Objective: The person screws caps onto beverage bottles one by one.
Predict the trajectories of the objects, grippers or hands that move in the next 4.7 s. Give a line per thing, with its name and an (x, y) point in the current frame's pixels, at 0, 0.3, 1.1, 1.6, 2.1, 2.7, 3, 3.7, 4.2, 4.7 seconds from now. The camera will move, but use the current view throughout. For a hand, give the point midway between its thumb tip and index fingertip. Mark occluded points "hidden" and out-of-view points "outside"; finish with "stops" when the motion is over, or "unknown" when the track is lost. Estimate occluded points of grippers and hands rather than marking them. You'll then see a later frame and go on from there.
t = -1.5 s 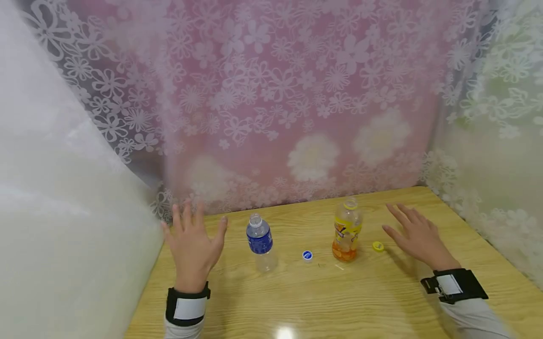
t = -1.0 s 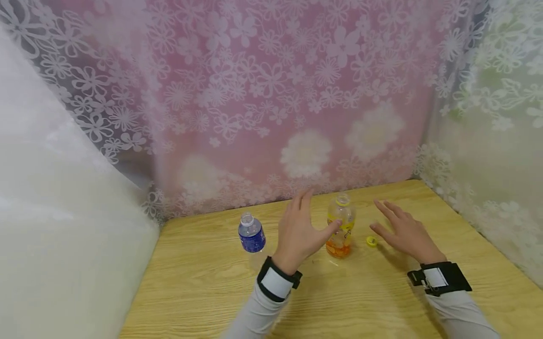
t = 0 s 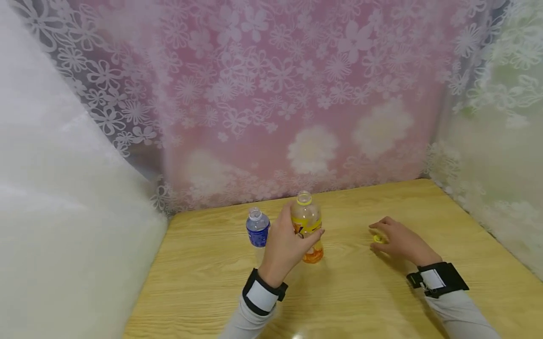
yellow-label juice bottle: (308, 228) (288, 235) (292, 240) (294, 241) (292, 241) (296, 241) stops
yellow bottle cap: (378, 238) (379, 239) (310, 200) (291, 206) (288, 208) stops
left hand: (316, 215) (295, 221) (298, 227) (299, 229) (297, 228) (301, 226) stops
right hand: (373, 236) (373, 242) (312, 203) (293, 210) (289, 213) (295, 211) stops

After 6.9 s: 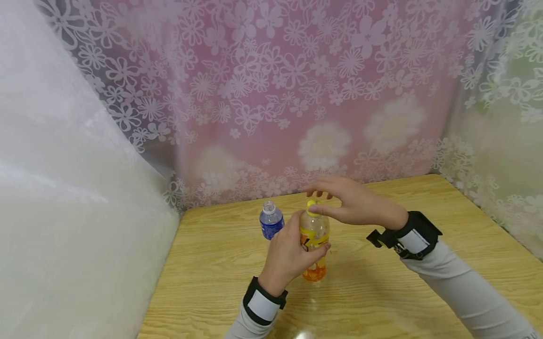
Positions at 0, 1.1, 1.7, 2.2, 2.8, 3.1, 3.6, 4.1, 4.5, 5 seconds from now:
yellow-label juice bottle: (315, 242) (318, 246) (318, 247) (317, 245) (320, 244) (316, 245) (318, 248) (319, 248) (314, 262) (211, 218)
yellow bottle cap: (313, 203) (320, 209) (319, 212) (317, 208) (318, 212) (319, 207) (317, 210) (321, 210) (314, 221) (200, 192)
left hand: (322, 227) (326, 230) (325, 229) (325, 228) (327, 227) (323, 226) (328, 227) (325, 228) (321, 240) (214, 206)
right hand: (310, 205) (318, 212) (320, 215) (317, 214) (318, 213) (316, 211) (319, 210) (320, 213) (322, 209) (341, 211)

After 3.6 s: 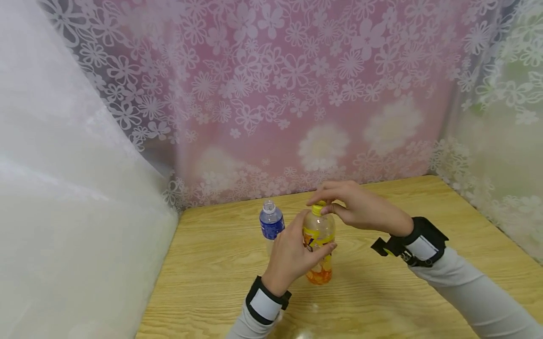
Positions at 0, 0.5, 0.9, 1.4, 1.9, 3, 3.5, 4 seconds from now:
yellow-label juice bottle: (319, 246) (320, 247) (315, 261) (212, 217) (203, 200) stops
blue-label water bottle: (273, 229) (273, 229) (273, 229) (273, 229) (273, 229) (274, 230) (277, 229) (300, 231)
yellow bottle cap: (318, 208) (322, 209) (316, 219) (201, 190) (192, 176) stops
blue and white bottle cap: hidden hidden hidden (320, 242) (320, 242) (320, 242) (319, 243) (328, 218)
left hand: (328, 226) (325, 228) (321, 238) (214, 205) (203, 191) (276, 218) (282, 218) (305, 221)
right hand: (319, 209) (320, 212) (322, 208) (340, 210) (352, 221) (338, 226) (319, 244) (325, 220)

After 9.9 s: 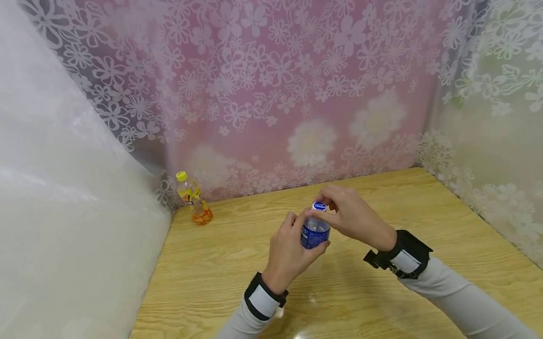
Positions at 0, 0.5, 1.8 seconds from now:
blue-label water bottle: (316, 236) (312, 235) (220, 191)
blue and white bottle cap: (319, 207) (316, 207) (213, 171)
left hand: (324, 226) (319, 225) (222, 185)
right hand: (316, 212) (312, 209) (347, 217)

